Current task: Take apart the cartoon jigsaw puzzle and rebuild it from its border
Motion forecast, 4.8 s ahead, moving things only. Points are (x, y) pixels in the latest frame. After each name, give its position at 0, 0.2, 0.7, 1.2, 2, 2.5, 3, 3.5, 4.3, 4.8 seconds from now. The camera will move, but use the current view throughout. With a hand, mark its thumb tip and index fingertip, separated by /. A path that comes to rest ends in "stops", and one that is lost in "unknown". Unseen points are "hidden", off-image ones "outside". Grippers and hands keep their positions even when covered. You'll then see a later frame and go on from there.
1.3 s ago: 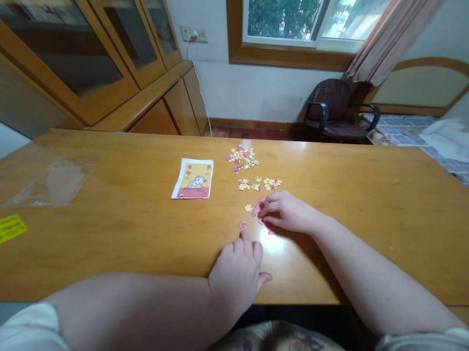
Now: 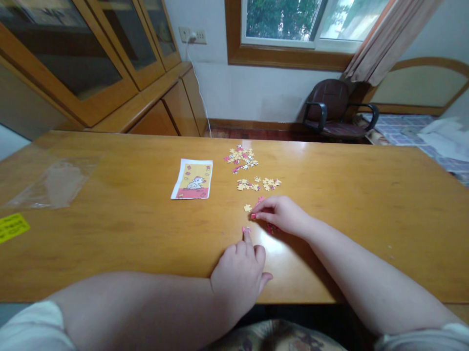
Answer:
pink patterned edge puzzle piece: (254, 216) (249, 219) (244, 224) stops
left hand: (267, 274)/(254, 256) (266, 275)/(254, 256) (267, 275)/(255, 257) (268, 275)/(256, 256) (268, 275)/(256, 257) (257, 251)/(254, 248) (244, 235)/(246, 237) (246, 230)/(245, 220) (246, 222)/(243, 217) (246, 220)/(252, 217)
right hand: (254, 217)/(251, 217) (250, 218)/(248, 222) (245, 221)/(243, 224) (244, 223)/(243, 224) (246, 222)/(245, 223) (281, 197)/(273, 196) (280, 217)/(276, 216) (275, 225)/(274, 225) (273, 206)/(266, 201) (266, 215)/(259, 207)

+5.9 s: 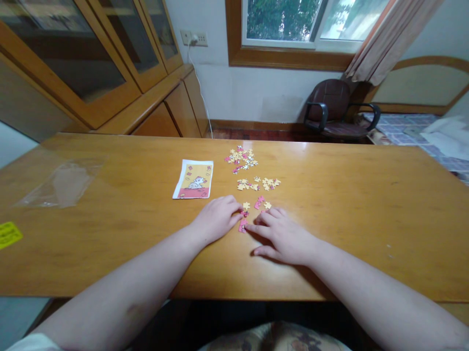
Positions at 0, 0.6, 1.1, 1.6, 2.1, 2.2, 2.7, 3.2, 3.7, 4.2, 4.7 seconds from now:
left hand: (242, 215)/(242, 213) (244, 219)/(244, 217) (244, 223)/(243, 221) (245, 223)/(242, 221) (246, 224)/(245, 219) (246, 225)/(246, 219) (247, 228)/(247, 220) (248, 224)/(248, 220) (255, 241)/(259, 232) (261, 253)/(266, 233) (279, 284)/(283, 265)
right hand: (253, 257)/(245, 228) (253, 247)/(249, 221) (254, 247)/(249, 221) (253, 243)/(250, 219) (258, 232)/(255, 215) (264, 219)/(264, 209) (273, 207)/(271, 206) (255, 227)/(259, 221) (271, 227)/(266, 224) (272, 231)/(273, 227) (286, 215)/(282, 215)

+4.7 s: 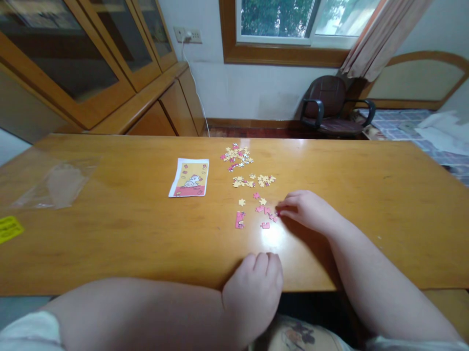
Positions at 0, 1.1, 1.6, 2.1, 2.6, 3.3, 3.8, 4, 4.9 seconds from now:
pink patterned edge puzzle piece: (275, 218) (275, 218) (268, 215) (265, 220) stops
left hand: (273, 278)/(278, 259) (283, 278)/(278, 241) (284, 280)/(278, 241) stops
right hand: (281, 211)/(276, 211) (282, 214)/(281, 216) (270, 214)/(268, 216) (265, 220)/(261, 217) (270, 216)/(261, 214) (276, 217)/(274, 219) (271, 218)/(271, 220) (271, 217)/(269, 218) (268, 215)/(263, 216)

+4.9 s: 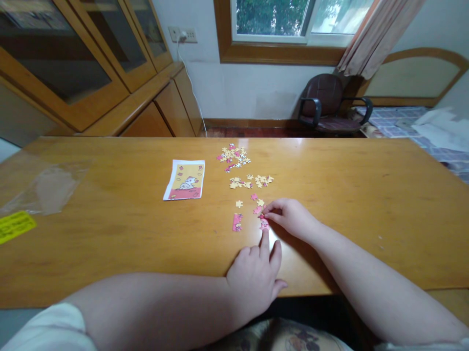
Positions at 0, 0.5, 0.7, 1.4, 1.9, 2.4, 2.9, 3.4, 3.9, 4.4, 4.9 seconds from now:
yellow edge puzzle piece: (260, 203) (260, 203) (260, 203) (260, 202) (267, 199) (266, 205) (236, 213) stops
left hand: (285, 285)/(279, 243) (285, 284)/(278, 243) (285, 284)/(278, 243) (277, 257)/(270, 240) (286, 281)/(281, 277) (270, 276)/(255, 242) (274, 286)/(255, 250) (274, 287)/(255, 251) (274, 285)/(254, 248) (271, 271)/(252, 249) (270, 269)/(251, 253)
right hand: (267, 216)/(262, 217) (267, 216)/(262, 216) (268, 217)/(262, 218) (267, 204)/(258, 204) (268, 201)/(262, 200) (269, 203)/(265, 200) (240, 210)/(236, 213) (238, 213)/(234, 214) (238, 214)/(233, 215) (268, 202)/(269, 204) (271, 199)/(268, 200)

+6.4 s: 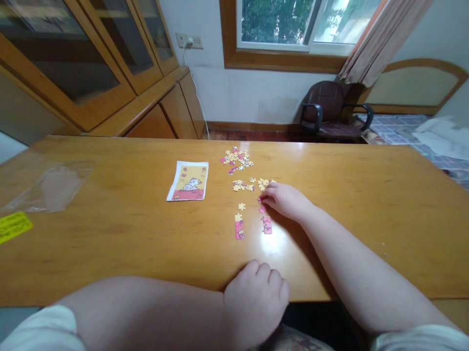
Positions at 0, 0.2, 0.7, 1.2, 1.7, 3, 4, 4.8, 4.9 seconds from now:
pink edge puzzle piece: (260, 200) (260, 201) (262, 203) (262, 203) (248, 228) (244, 231) stops
pink edge puzzle piece: (262, 210) (262, 210) (262, 210) (262, 210) hidden hidden (262, 211) (251, 230) (249, 231)
left hand: (279, 297)/(276, 299) (254, 259)/(250, 263) (239, 232)/(237, 219) (240, 234)/(235, 220) (238, 231)/(233, 219) stops
right hand: (263, 200)/(260, 201) (264, 201)/(260, 203) (265, 203)/(261, 203) (265, 204)/(261, 204) (251, 227)/(256, 227) (246, 237)/(247, 236) (268, 209)/(263, 209) (254, 230)/(259, 230) (253, 231)/(258, 232)

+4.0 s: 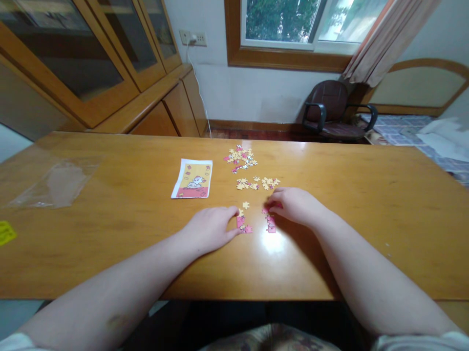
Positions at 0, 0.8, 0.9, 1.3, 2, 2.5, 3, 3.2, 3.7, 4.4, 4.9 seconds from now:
pink edge puzzle piece: (266, 210) (255, 228) (253, 229) (253, 228) (253, 229) (257, 230) stops
pink edge puzzle piece: (280, 205) (280, 205) (280, 205) (280, 205) (280, 205) (280, 205) (281, 205) (281, 206) (282, 206) (263, 227) (263, 229)
left hand: (242, 230)/(238, 218) (240, 229)/(236, 218) (239, 230)/(236, 217) (239, 229)/(236, 217) (241, 229)/(237, 218) (238, 228)/(236, 219) (248, 238)/(252, 233) (248, 240)/(254, 232) (249, 241)/(254, 234) (249, 245)/(255, 234) (249, 246)/(255, 234)
right hand: (272, 208)/(267, 208) (258, 228)/(263, 229) (257, 230)/(261, 231) (257, 229)/(260, 230) (256, 232)/(259, 236) (308, 202)/(302, 200) (281, 206)/(282, 207) (286, 204)/(280, 207) (283, 207)/(283, 209) (263, 231)/(263, 229) (263, 231)/(261, 229)

